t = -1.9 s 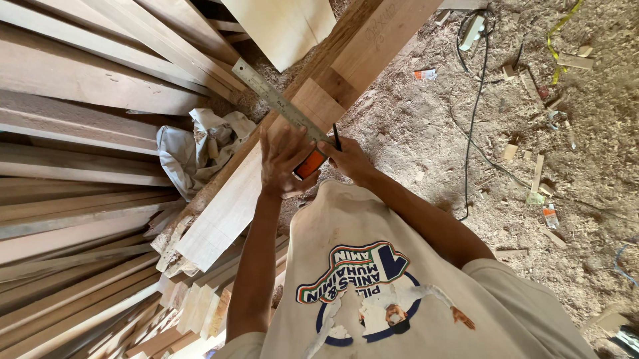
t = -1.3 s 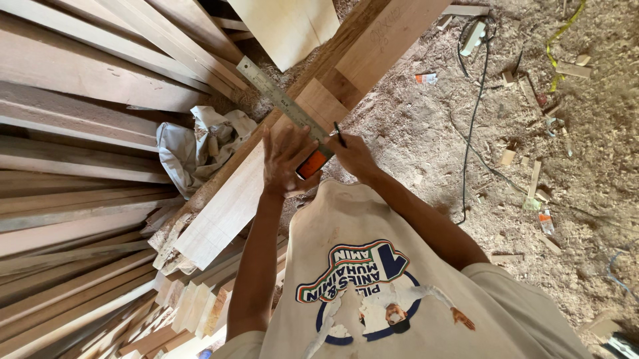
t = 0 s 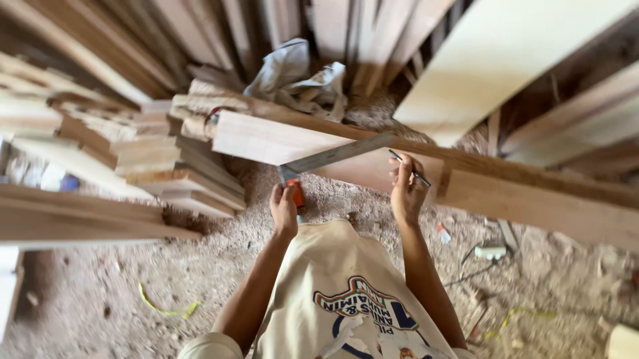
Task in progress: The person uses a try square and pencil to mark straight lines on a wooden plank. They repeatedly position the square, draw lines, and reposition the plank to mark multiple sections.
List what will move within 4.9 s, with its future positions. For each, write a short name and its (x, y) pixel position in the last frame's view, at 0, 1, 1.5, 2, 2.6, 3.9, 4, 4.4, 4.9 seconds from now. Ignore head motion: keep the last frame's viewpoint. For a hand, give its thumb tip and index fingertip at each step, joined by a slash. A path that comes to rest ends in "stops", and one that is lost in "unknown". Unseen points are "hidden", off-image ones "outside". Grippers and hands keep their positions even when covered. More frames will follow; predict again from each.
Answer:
metal try square with orange handle: (321, 160) (283, 136) (280, 137) (283, 139) (286, 138) (278, 129) (251, 165) (0, 220) (273, 129)
black pencil: (409, 168) (342, 156) (340, 154) (282, 107) (295, 111) (325, 160) (323, 160) (324, 161) (331, 161)
short pale wooden plank: (324, 157) (324, 157) (324, 157) (324, 157) (324, 157) (310, 157) (308, 157) (311, 157) (318, 156)
left hand: (292, 186)/(295, 186) (282, 168)/(288, 167) (282, 167)/(288, 166) (283, 165)/(286, 167) (288, 166)/(291, 167) (279, 163)/(283, 161) stops
right hand: (405, 162)/(399, 156) (337, 151)/(330, 150) (335, 146)/(328, 148) (270, 112)/(276, 116) (286, 108)/(287, 106) (310, 173)/(317, 154) (309, 173)/(315, 154) (309, 174)/(315, 154) (317, 174)/(323, 154)

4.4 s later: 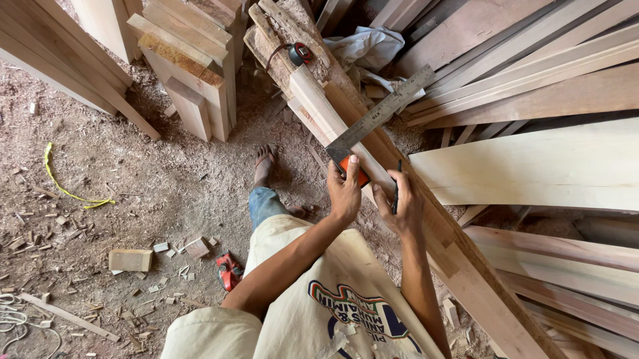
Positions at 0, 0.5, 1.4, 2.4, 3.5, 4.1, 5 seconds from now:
metal try square with orange handle: (0, 0) (369, 122) (348, 140) hidden (424, 208) stops
black pencil: (397, 185) (396, 186) (366, 102) (414, 273) (424, 270) stops
left hand: (353, 158)/(354, 156) (354, 156)/(355, 157) (353, 156)/(347, 154) (406, 270)/(421, 268) (403, 254)/(435, 251) (406, 255)/(437, 254) (401, 252)/(437, 243)
right hand: (378, 188)/(390, 172) (378, 190)/(390, 173) (353, 107)/(361, 118) (412, 264)/(402, 258) (424, 256)/(413, 250) (433, 267)/(421, 258) (428, 261)/(416, 254)

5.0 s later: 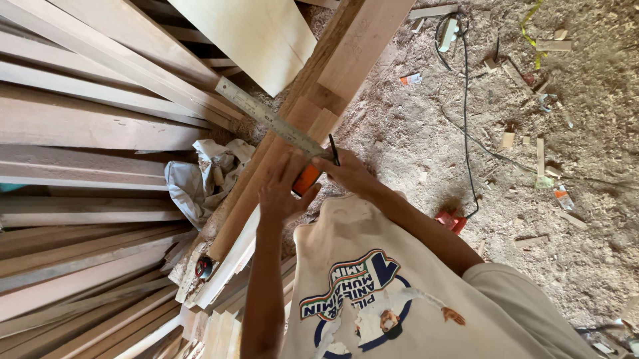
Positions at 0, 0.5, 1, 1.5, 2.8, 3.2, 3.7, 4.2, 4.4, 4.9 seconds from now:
metal try square with orange handle: (290, 132) (366, 91) (356, 85) (347, 131) (283, 122) (285, 119) (284, 118) (280, 117) (281, 118) (286, 120)
black pencil: (333, 151) (411, 125) (397, 119) (365, 142) (311, 103) (313, 101) (314, 101) (321, 104) (331, 80) (335, 135)
left hand: (317, 189)/(297, 157) (278, 207)/(259, 186) (283, 215)/(241, 181) (325, 162)/(316, 150) (273, 117)/(256, 109) stops
right hand: (320, 159)/(321, 164) (393, 124)/(391, 129) (382, 123)/(380, 124) (360, 143)/(343, 150) (302, 114)/(307, 106) (303, 114)/(306, 106) (304, 113)/(309, 107) (311, 116)/(317, 111) (321, 90)/(319, 97) (324, 132)/(325, 135)

